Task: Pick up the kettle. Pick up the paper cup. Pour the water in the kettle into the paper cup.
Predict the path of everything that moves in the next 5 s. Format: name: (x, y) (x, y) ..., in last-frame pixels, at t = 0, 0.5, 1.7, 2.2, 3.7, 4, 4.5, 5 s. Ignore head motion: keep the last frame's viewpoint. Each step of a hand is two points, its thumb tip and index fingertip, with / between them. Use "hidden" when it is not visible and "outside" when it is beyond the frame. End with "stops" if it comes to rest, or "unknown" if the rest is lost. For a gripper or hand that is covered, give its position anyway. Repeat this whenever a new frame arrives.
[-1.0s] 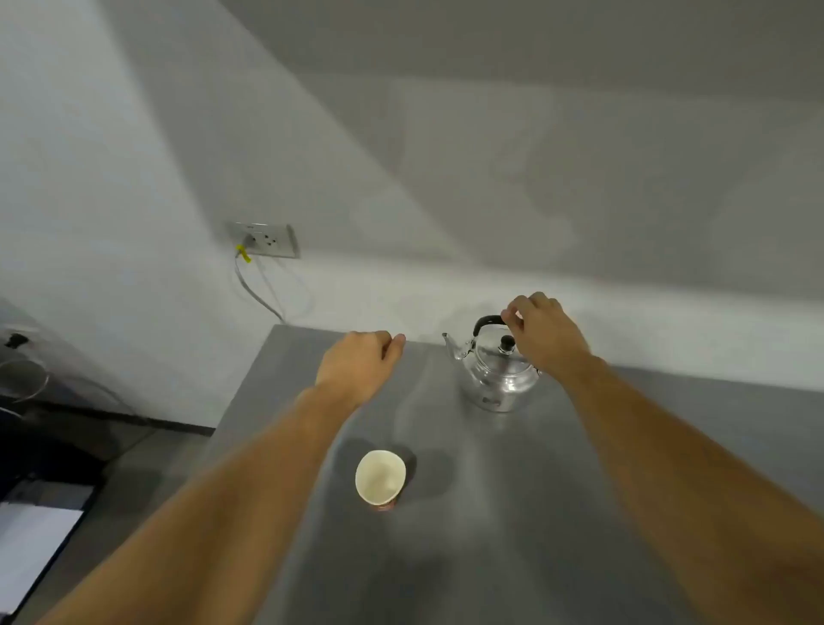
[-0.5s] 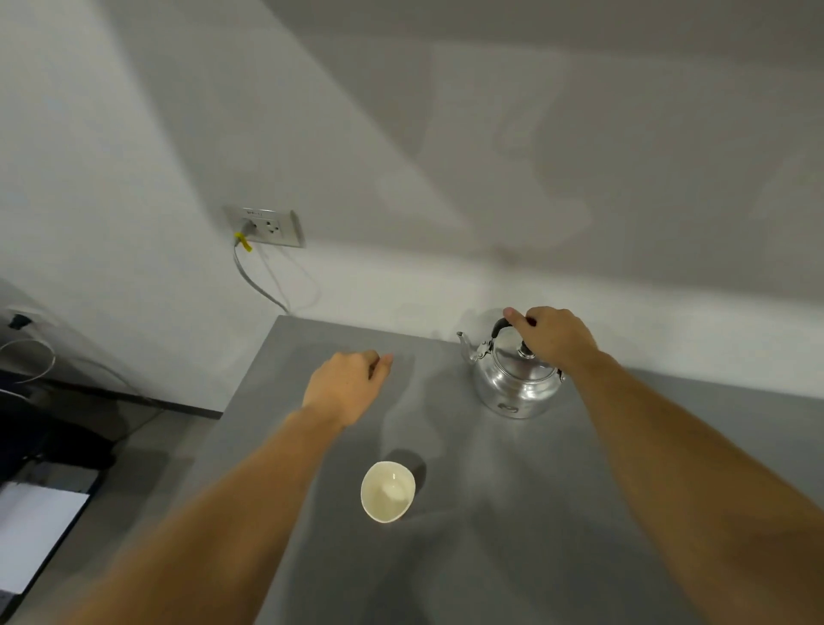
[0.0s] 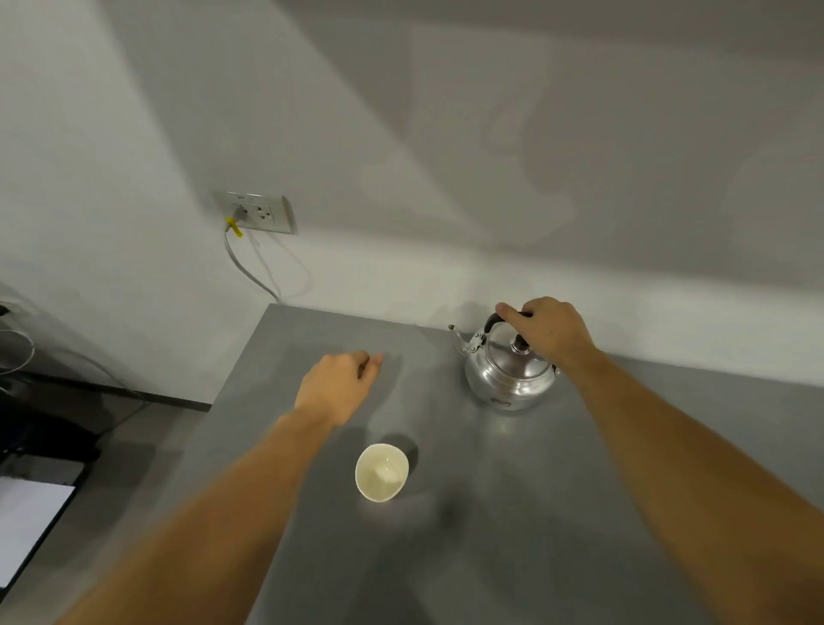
silver metal kettle with black handle: (510, 370) (510, 409) (475, 489) (483, 477) (482, 452) stops
left hand: (376, 354)/(353, 386) (346, 461)/(362, 434) (398, 505)/(385, 459) stops
right hand: (500, 305)/(530, 337) (503, 333)/(534, 372) (413, 433)/(452, 441) (394, 434)/(438, 446) (389, 433)/(418, 445) stops

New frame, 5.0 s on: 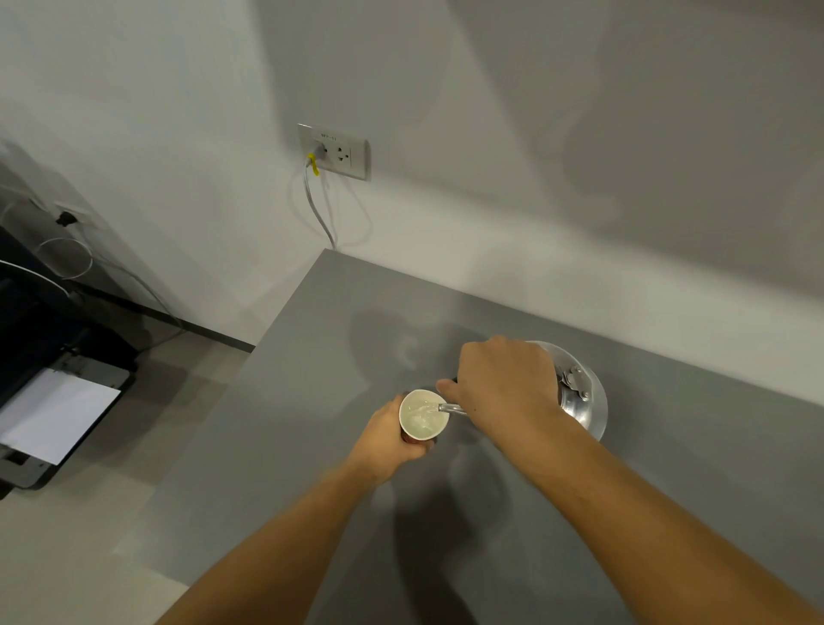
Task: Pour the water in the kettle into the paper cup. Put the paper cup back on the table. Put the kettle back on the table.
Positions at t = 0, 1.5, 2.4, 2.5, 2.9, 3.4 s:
silver metal kettle with black handle: (542, 399) (538, 462) (583, 391) (579, 369) (562, 335) (555, 331)
left hand: (434, 445)/(428, 402) (436, 450)/(423, 405) (413, 338)/(419, 362) (421, 323)/(417, 348) (442, 301)/(428, 326) (450, 297)/(439, 323)
right hand: (446, 371)/(478, 381) (512, 388)/(563, 434) (586, 312)/(621, 359) (580, 298)/(622, 333) (563, 274)/(594, 299) (560, 267)/(586, 295)

